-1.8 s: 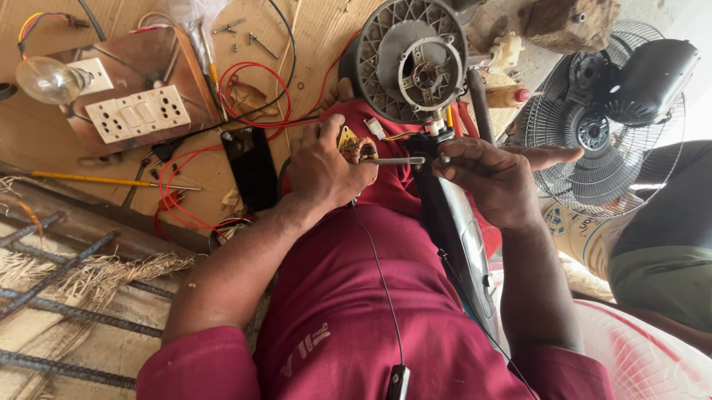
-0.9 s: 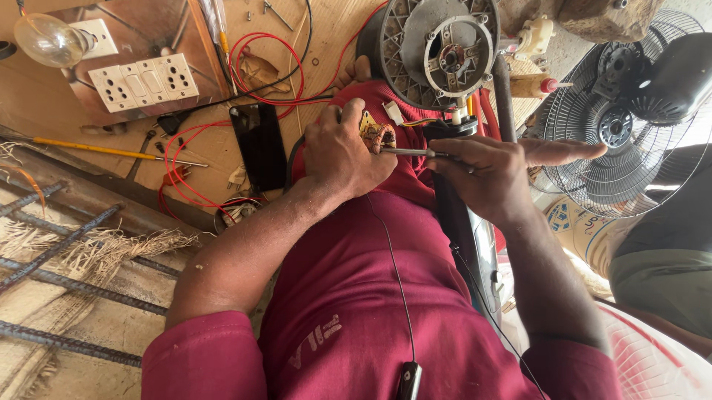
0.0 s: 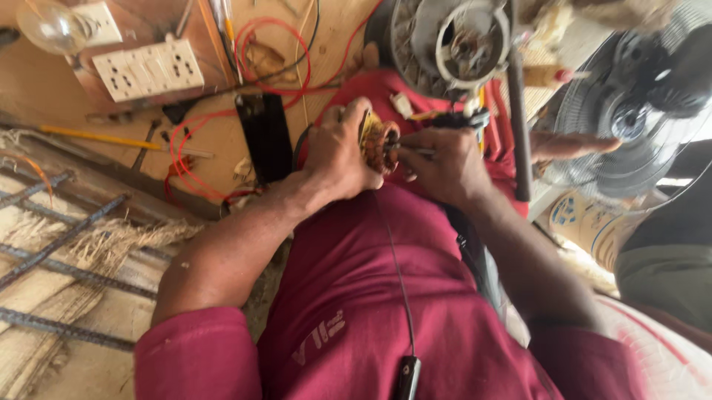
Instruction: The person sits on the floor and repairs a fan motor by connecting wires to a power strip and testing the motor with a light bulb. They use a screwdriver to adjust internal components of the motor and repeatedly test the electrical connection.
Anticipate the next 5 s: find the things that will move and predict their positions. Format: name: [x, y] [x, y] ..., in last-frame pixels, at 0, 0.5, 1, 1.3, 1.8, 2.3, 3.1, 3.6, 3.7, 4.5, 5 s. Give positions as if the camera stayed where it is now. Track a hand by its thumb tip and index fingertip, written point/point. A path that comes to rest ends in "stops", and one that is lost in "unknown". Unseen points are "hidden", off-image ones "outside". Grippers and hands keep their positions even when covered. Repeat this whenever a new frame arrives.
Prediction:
copper-wound motor with shaft: [378, 144] [377, 136] [377, 138] [378, 139] [377, 138] [373, 141] [377, 137] [376, 140] [379, 139] [365, 145] [362, 142]
small metal bushing: [394, 144] [392, 143] [390, 144] [393, 145] [394, 146] hidden hidden hidden hidden [459, 45] [469, 41]
left hand: [379, 178]/[368, 107] [377, 174]/[369, 99] [374, 175]/[369, 97] [374, 177]/[369, 97] [375, 174]/[368, 96] [386, 182]/[360, 94] [391, 163]/[364, 120] [390, 154]/[365, 105] [392, 150]/[370, 104] [377, 157]/[354, 110] [375, 153]/[353, 110]
right hand: [401, 154]/[404, 144] [396, 158]/[402, 144] [386, 158]/[399, 142] [386, 156]/[400, 149] [385, 153]/[397, 146] [403, 152]/[387, 144] [403, 149]/[399, 154] [404, 161]/[413, 160] [410, 165]/[418, 165] [462, 55]/[463, 35] [473, 48]/[475, 37]

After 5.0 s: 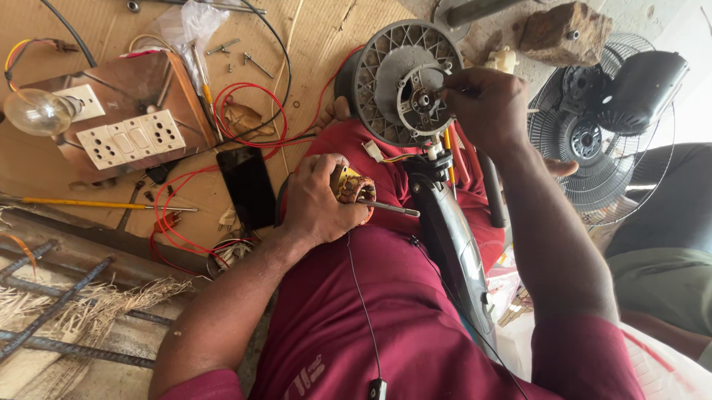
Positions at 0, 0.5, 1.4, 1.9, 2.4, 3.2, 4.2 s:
copper-wound motor with shaft: [354, 191] [358, 192] [347, 192] [356, 184] [340, 165] [304, 64] [334, 37]
small metal bushing: [573, 36] [573, 36] outside outside outside [552, 124] [432, 150]
left hand: [368, 199]/[343, 163] [370, 201]/[344, 161] [356, 206]/[338, 163] [364, 200]/[343, 156] [346, 170]/[339, 144] [324, 50]/[289, 35] [385, 125]/[397, 140]
right hand: [446, 95]/[447, 84] [431, 99]/[439, 90] [561, 44]/[564, 54] outside outside [548, 133]/[558, 121] [452, 186]/[459, 163]

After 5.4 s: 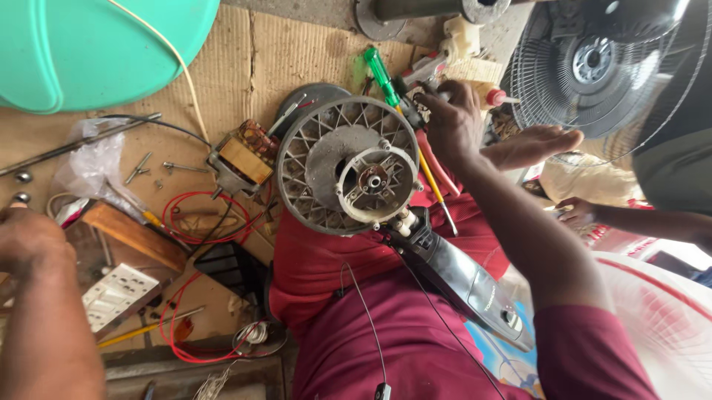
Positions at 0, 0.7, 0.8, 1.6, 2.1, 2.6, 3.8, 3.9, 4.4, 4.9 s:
fan body with round motor housing: [352, 169] [352, 169] [352, 169] [344, 163] [339, 166] [335, 166] [342, 169] [327, 164] stops
small metal bushing: [21, 199] [5, 213] stops
star-shaped metal retainer clip: [423, 111] [415, 105] [415, 105] [372, 189] [365, 190] [360, 188] [360, 186] [351, 177] stops
small metal screws: [142, 171] [142, 171] [142, 171] [142, 171] [142, 171] [142, 171] [142, 171] [142, 171] [142, 171] [138, 186]
left hand: [8, 205]/[2, 205] [236, 253]/[226, 241] [260, 250]/[250, 236] [357, 206]/[343, 179] [353, 203]/[346, 179] [351, 200]/[344, 176] [299, 219]/[292, 204] [195, 205]/[185, 190] [145, 184]/[144, 183] [147, 176]/[147, 174]
right hand: [437, 111]/[423, 97] [422, 108]/[407, 94] [417, 111]/[412, 98] [382, 175]/[372, 162] [381, 185]/[378, 154] [363, 194]/[368, 162] [366, 198]/[372, 160] [384, 196]/[393, 158] [458, 181]/[460, 165] [458, 180]/[459, 164]

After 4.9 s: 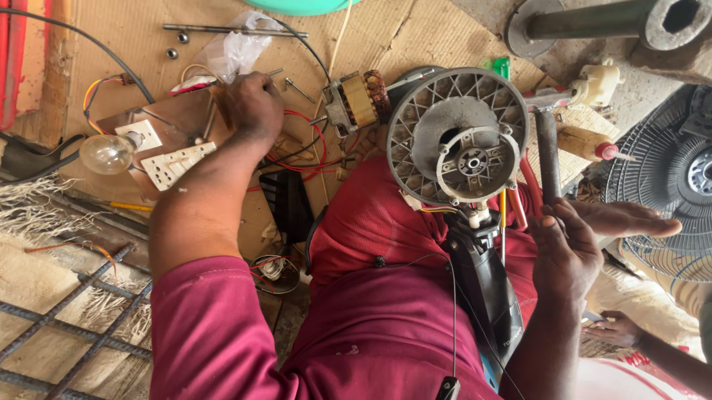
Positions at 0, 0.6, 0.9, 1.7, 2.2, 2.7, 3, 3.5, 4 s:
small metal screws: [265, 84] [279, 76] [285, 73] [369, 169] [478, 292] [439, 191] [422, 178] hidden hidden
left hand: [268, 83]/[269, 81] [282, 75]/[281, 75] [288, 78]/[284, 78] [366, 180]/[365, 190] [438, 237]/[447, 236] [420, 140]/[420, 141] [421, 137]/[423, 135] [425, 137]/[428, 134] [426, 137]/[430, 134]
right hand: [549, 220]/[557, 207] [545, 220]/[550, 209] [548, 220]/[553, 208] [504, 259]/[502, 245] [461, 257]/[463, 246] [511, 172]/[520, 154] [484, 149]/[488, 133] [480, 147]/[484, 130] [481, 146]/[485, 128]

